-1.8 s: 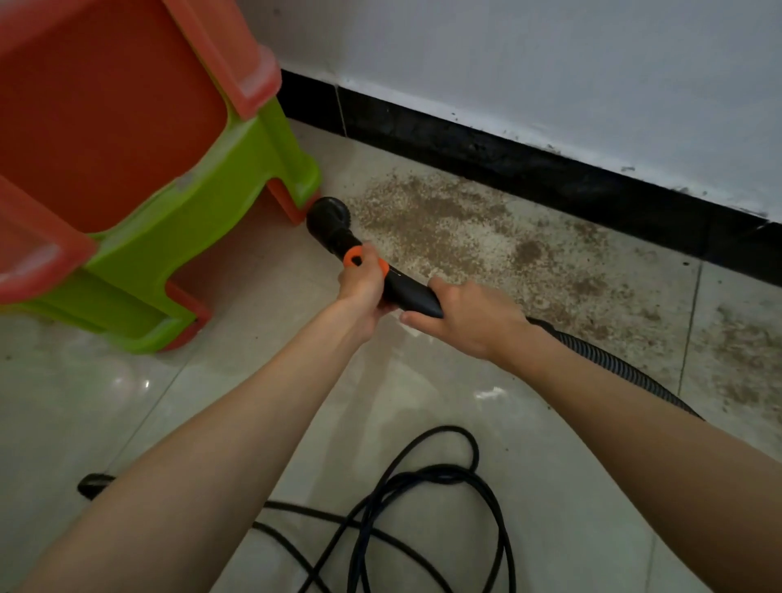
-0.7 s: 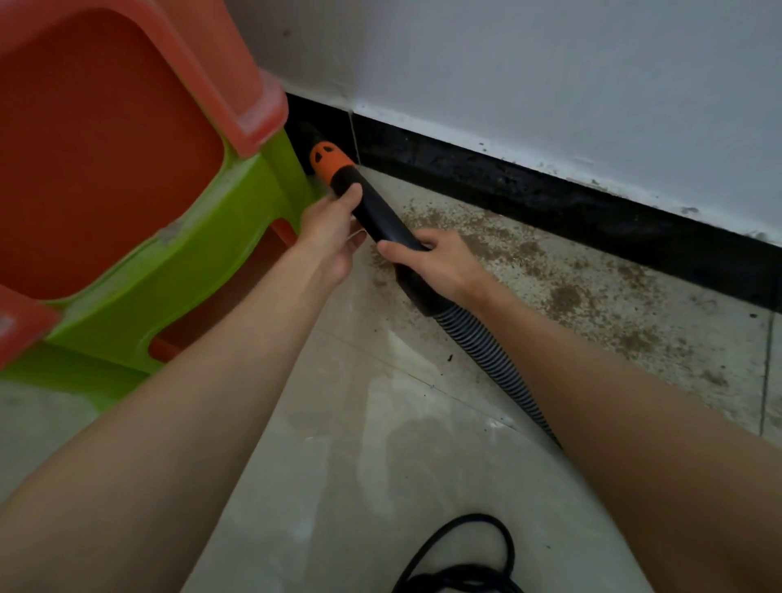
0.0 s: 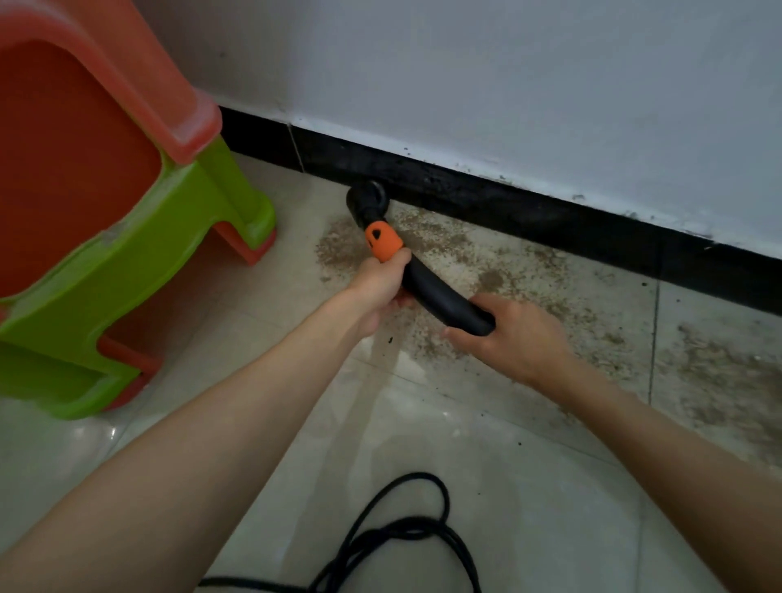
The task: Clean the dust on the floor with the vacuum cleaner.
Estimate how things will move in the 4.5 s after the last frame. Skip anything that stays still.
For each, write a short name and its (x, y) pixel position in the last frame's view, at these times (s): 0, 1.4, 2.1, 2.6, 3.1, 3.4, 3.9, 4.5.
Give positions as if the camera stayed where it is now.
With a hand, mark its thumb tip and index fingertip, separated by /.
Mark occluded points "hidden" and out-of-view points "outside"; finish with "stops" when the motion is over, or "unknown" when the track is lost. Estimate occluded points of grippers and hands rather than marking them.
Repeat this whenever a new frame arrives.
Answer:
black and orange vacuum hose with brush nozzle: (425, 286) (376, 344) (386, 306) (475, 351) (478, 312) (454, 296) (624, 391) (530, 363)
left hand: (406, 251)/(401, 264) (346, 294)/(346, 310) (365, 256)/(355, 268) (459, 293)/(452, 306) (453, 266)/(435, 279) (433, 254)/(425, 266) (605, 334)/(589, 341) (511, 301)/(495, 309)
right hand: (441, 326)/(460, 312) (389, 377)/(417, 365) (393, 336)/(420, 330) (481, 390)/(502, 377) (495, 348)/(517, 338) (472, 327)/(493, 314) (644, 436)/(667, 429) (538, 408)/(563, 393)

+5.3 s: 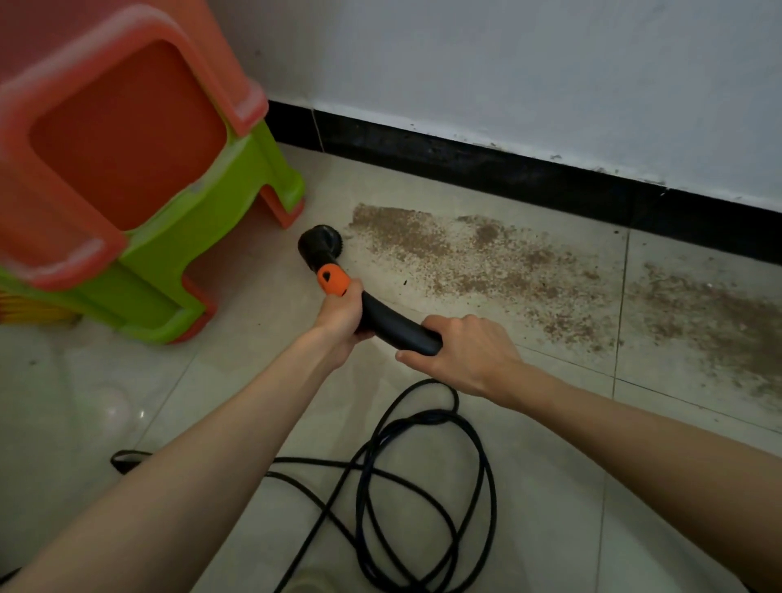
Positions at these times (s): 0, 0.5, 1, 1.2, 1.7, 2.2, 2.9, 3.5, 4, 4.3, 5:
black and orange vacuum hose with brush nozzle: (384, 322) (392, 281) (389, 339) (396, 366) (340, 365) (418, 391) (419, 307) (417, 310) (445, 385) (439, 324) (426, 347)
left hand: (358, 280)/(362, 293) (367, 228)/(366, 249) (353, 288)/(357, 305) (350, 315)/(354, 332) (298, 318)/(304, 334) (377, 340)/(379, 355) (391, 263)/(391, 279) (392, 259)/(394, 277) (409, 329)/(407, 344) (416, 273)/(416, 288) (398, 294)/(399, 309)
right hand: (396, 346)/(423, 340) (391, 298)/(419, 301) (394, 363)/(425, 357) (402, 392)/(432, 381) (346, 390)/(380, 378) (431, 425)/(455, 403) (427, 330)/(456, 329) (417, 332)/(446, 335) (458, 419)/(481, 404) (444, 350)/(472, 350) (435, 375)/(461, 373)

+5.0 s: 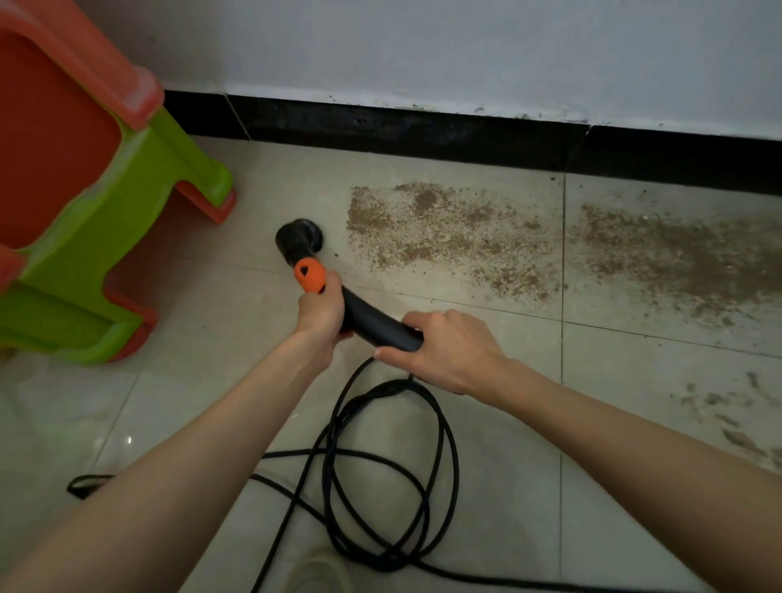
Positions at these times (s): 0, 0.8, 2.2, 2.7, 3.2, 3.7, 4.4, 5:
black and orange vacuum hose with brush nozzle: (365, 320) (416, 333) (524, 273) (555, 253) (580, 260) (406, 277) (389, 288) (480, 285)
left hand: (332, 272)/(339, 287) (379, 284)/(386, 302) (516, 220)/(516, 240) (547, 201)/(543, 222) (576, 210)/(574, 231) (387, 221)/(383, 239) (377, 237)/(376, 256) (469, 232)/(467, 252)
right hand: (371, 345)/(401, 339) (426, 365)/(459, 354) (522, 294)/(554, 307) (557, 271)/(590, 282) (578, 281)/(609, 296) (405, 297)/(441, 302) (384, 309)/(423, 311) (481, 309)/(515, 316)

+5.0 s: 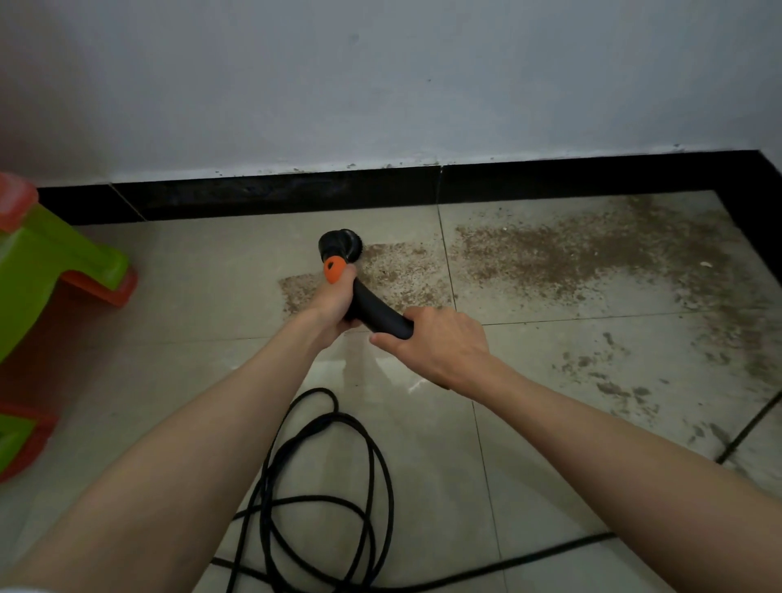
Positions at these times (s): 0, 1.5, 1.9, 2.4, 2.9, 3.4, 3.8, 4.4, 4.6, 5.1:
black and orange vacuum hose with brush nozzle: (371, 309) (411, 318) (287, 383) (298, 377) (332, 365) (420, 346) (471, 339) (407, 346) (346, 384) (304, 387)
left hand: (356, 267)/(359, 284) (391, 266)/(394, 279) (250, 327)/(265, 347) (266, 329)/(289, 348) (301, 316)/(321, 336) (391, 297)/(404, 318) (445, 288)/(455, 307) (373, 291)/(384, 312) (298, 327)/(315, 348) (265, 334)/(285, 357)
right hand: (370, 329)/(404, 329) (411, 337)/(441, 336) (288, 411)/(327, 399) (302, 401)/(341, 395) (336, 385)/(371, 389) (427, 364)/(461, 374) (477, 356)/(509, 371) (415, 366)/(447, 373) (351, 408)/(389, 408) (303, 411)/(343, 412)

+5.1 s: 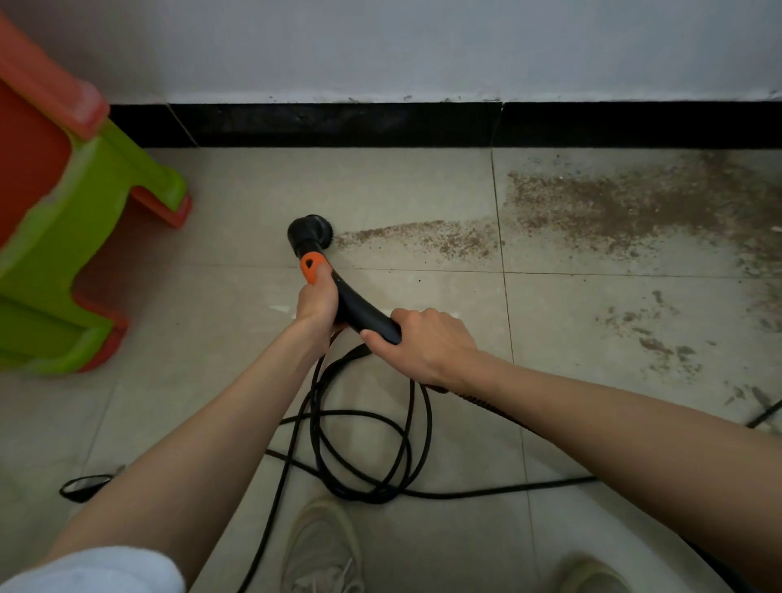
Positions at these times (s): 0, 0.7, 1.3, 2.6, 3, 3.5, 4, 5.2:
black and orange vacuum hose with brush nozzle: (357, 311) (384, 314) (388, 393) (410, 303) (432, 367) (442, 348) (444, 345) (498, 379)
left hand: (321, 259)/(337, 284) (352, 257)/(366, 284) (336, 350)/(340, 367) (390, 256)/(399, 277) (404, 313)/(420, 333) (416, 293)/(428, 315) (422, 285)/(436, 311) (471, 323)/(481, 343)
right hand: (359, 328)/(394, 334) (386, 332)/(419, 342) (407, 416)/(442, 418) (417, 321)/(450, 335) (447, 398)/(483, 400) (452, 374)/(485, 384) (455, 371)/(487, 380) (512, 413)/(547, 422)

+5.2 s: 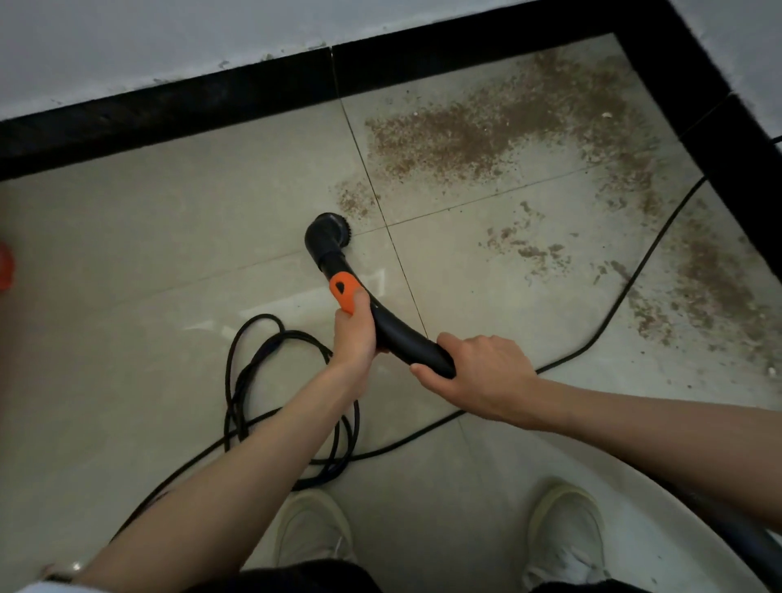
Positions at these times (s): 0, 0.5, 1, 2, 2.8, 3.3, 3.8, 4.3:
black and orange vacuum hose with brush nozzle: (396, 335) (420, 330) (404, 273) (378, 260) (472, 304) (447, 254) (414, 182) (427, 165)
left hand: (358, 290)/(375, 306) (381, 282)/(399, 300) (376, 226)/(389, 247) (341, 214)/(354, 236) (439, 259)/(453, 279) (417, 212)/(431, 232) (386, 139)/(398, 161) (400, 122)/(411, 141)
right hand: (411, 363)/(446, 359) (436, 357)/(470, 354) (416, 293)/(447, 299) (390, 277)/(420, 277) (492, 328)/(521, 327) (463, 272)/(493, 277) (427, 192)/(455, 198) (435, 176)/(460, 184)

